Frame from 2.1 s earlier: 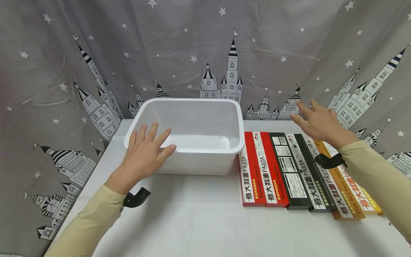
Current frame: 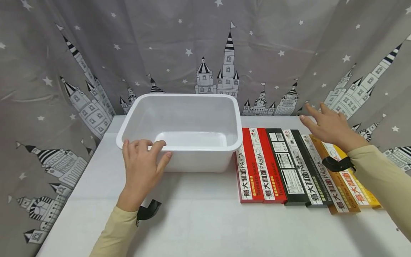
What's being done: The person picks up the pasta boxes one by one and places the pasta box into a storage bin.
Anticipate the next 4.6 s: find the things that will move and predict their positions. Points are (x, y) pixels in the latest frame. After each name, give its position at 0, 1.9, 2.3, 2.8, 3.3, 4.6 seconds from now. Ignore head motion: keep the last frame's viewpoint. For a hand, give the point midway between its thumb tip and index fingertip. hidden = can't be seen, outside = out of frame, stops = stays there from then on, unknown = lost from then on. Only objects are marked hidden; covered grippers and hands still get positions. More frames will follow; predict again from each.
brown pasta box: hidden (364, 162) (364, 162) (364, 161) (370, 171) (380, 185)

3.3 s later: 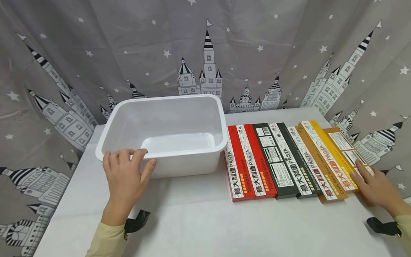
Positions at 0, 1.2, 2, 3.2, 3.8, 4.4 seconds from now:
brown pasta box: (352, 159) (362, 172) hidden (306, 111) (256, 96) (208, 93)
right hand: (348, 164) (358, 183) unknown

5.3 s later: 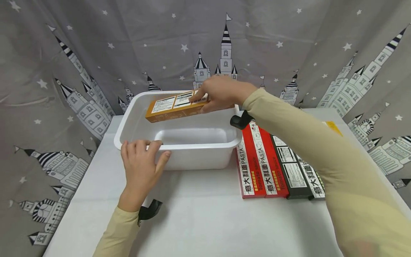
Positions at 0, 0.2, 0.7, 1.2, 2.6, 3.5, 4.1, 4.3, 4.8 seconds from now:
brown pasta box: (185, 105) (183, 109) (182, 119) (183, 123) (183, 127) (185, 129) (191, 134) stops
right hand: (188, 107) (185, 110) (182, 119) (182, 124) (185, 127) (189, 126) (188, 120) (186, 120) (183, 111)

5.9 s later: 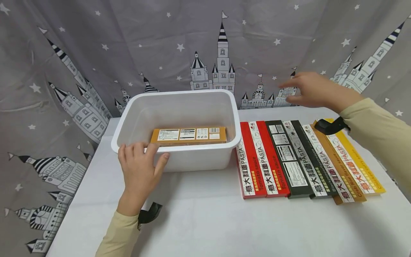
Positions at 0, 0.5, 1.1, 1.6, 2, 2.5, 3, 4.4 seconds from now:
right hand: (274, 94) (324, 115) (350, 146) (349, 158) (347, 161) (340, 162) (339, 161) (344, 159)

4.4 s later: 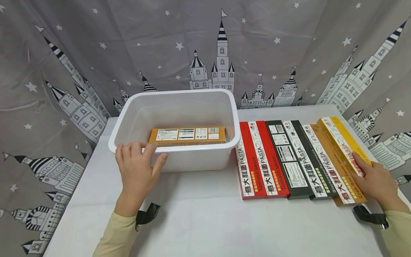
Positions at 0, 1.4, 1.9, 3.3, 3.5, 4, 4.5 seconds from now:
yellow pasta box: (350, 151) (342, 124) (314, 109) (229, 96) (218, 96) (194, 107) (183, 116)
right hand: (344, 160) (342, 132) (317, 116) (231, 100) (220, 100) (195, 109) (181, 118)

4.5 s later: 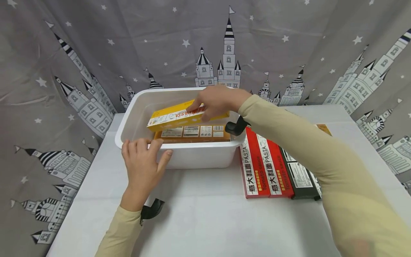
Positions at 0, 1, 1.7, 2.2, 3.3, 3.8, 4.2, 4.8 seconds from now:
yellow pasta box: (189, 114) (187, 122) (188, 122) (188, 123) (190, 129) stops
right hand: (187, 115) (186, 122) (188, 124) (191, 124) (193, 118) (190, 117) (187, 109) (234, 99)

